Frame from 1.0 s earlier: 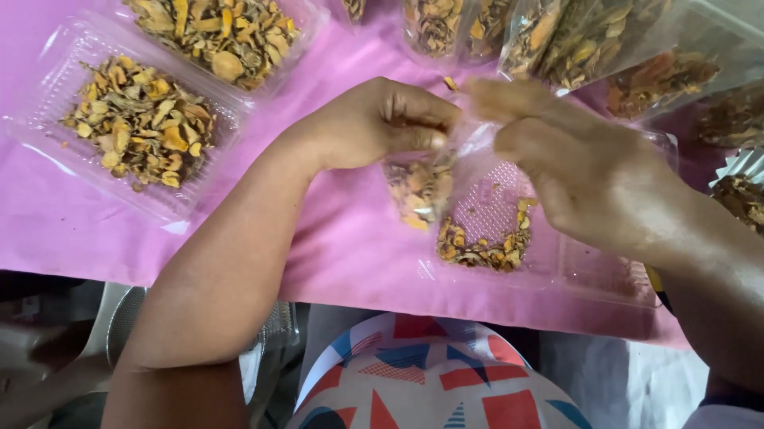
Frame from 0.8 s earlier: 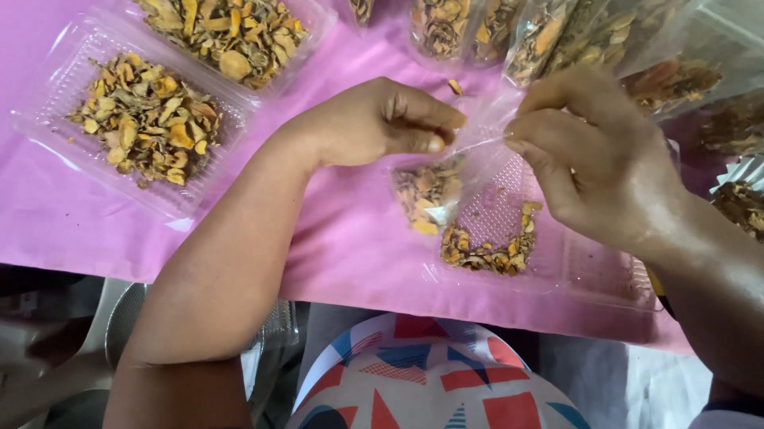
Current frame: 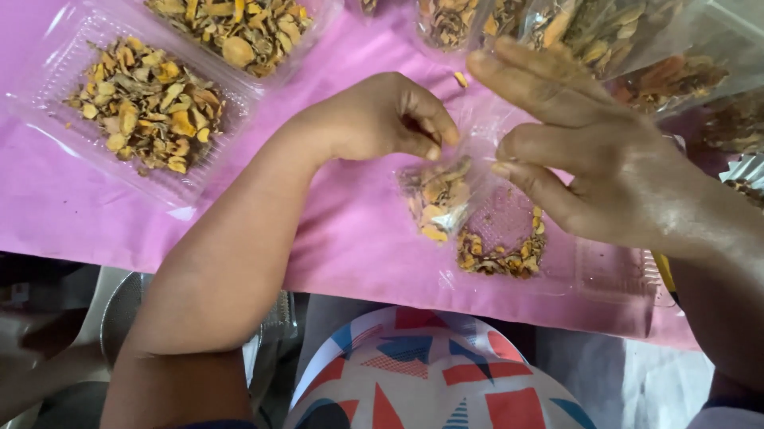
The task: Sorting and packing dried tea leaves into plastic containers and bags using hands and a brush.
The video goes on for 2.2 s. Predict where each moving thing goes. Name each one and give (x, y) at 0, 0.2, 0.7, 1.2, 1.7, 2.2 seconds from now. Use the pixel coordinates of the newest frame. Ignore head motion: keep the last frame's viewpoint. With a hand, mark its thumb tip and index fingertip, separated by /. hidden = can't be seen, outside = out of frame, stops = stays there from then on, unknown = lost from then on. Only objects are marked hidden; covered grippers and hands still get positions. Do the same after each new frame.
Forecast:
small clear plastic bag of dried tea leaves: (451, 181) (449, 177) (449, 166) (460, 159) (458, 174) (458, 163)
left hand: (435, 158)/(455, 145) (441, 158)/(457, 138) (425, 138)/(432, 140) (435, 128)/(443, 122) (453, 131)/(474, 125) (447, 125)/(453, 128)
right hand: (503, 157)/(516, 169) (512, 132)/(499, 140) (527, 165)/(519, 117) (532, 178)/(538, 183) (527, 183)/(506, 186) (548, 256)/(532, 195)

